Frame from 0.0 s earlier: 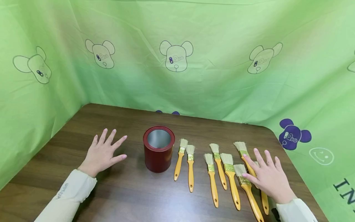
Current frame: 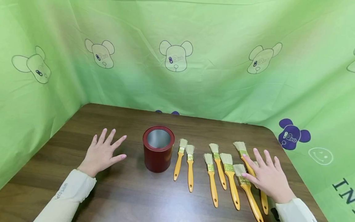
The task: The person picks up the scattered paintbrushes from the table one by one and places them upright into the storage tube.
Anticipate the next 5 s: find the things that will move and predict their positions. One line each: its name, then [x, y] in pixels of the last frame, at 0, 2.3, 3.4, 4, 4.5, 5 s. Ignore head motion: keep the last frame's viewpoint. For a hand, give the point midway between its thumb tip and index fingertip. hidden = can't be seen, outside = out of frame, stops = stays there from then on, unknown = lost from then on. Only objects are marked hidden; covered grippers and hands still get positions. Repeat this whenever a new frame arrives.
yellow-handled paintbrush: [262, 192] [267, 183] [234, 146] [207, 132] [190, 115] [177, 111]

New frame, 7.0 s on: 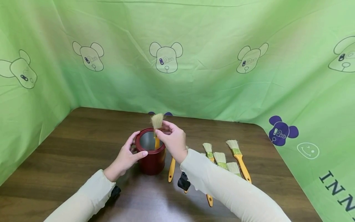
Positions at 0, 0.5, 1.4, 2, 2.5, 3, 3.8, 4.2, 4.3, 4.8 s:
yellow-handled paintbrush: [157, 136] [152, 144] stops
yellow-handled paintbrush: [241, 161] [241, 161] [241, 161] [240, 160] [240, 160] [241, 161] [240, 152] [222, 152] [218, 151] [202, 139]
right hand: [167, 126] [194, 129] [243, 139] [247, 148] [246, 155] [247, 159] [245, 147] [227, 144] [223, 143] [205, 131]

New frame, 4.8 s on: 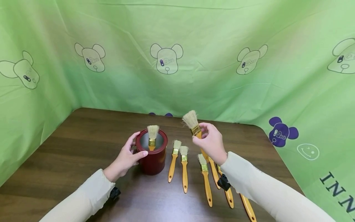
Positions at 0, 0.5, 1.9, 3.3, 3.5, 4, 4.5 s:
yellow-handled paintbrush: [201, 139] [179, 123] [151, 127] [150, 144] stops
right hand: [205, 131] [184, 116] [159, 120] [165, 123] [173, 124] [201, 137] [231, 150]

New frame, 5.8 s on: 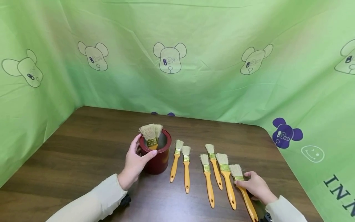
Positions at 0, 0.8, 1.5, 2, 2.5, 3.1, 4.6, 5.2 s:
yellow-handled paintbrush: [243, 191] [236, 174] [228, 157] [205, 146] [190, 121] [174, 107] [166, 130] [165, 133]

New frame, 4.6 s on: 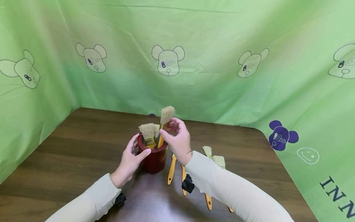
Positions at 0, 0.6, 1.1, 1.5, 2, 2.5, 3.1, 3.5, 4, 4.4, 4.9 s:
yellow-handled paintbrush: [163, 131] [164, 136] [151, 142] stops
yellow-handled paintbrush: [220, 162] [220, 162] [220, 162] [220, 162] [220, 162] [225, 181] [225, 181] [224, 180] [225, 176] [222, 164] [206, 142]
right hand: [175, 124] [175, 127] [189, 127] [210, 137] [228, 155] [235, 175] [233, 176] [231, 173] [231, 171] [227, 156] [215, 132]

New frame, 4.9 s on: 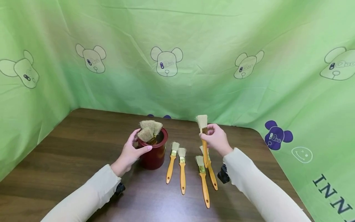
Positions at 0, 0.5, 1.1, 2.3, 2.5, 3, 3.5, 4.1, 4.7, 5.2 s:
yellow-handled paintbrush: [204, 141] [181, 123] [170, 106] [158, 119] [158, 124] [156, 137] stops
right hand: [212, 131] [188, 116] [181, 100] [167, 112] [167, 116] [170, 116] [207, 128] [220, 153] [218, 158] [217, 158]

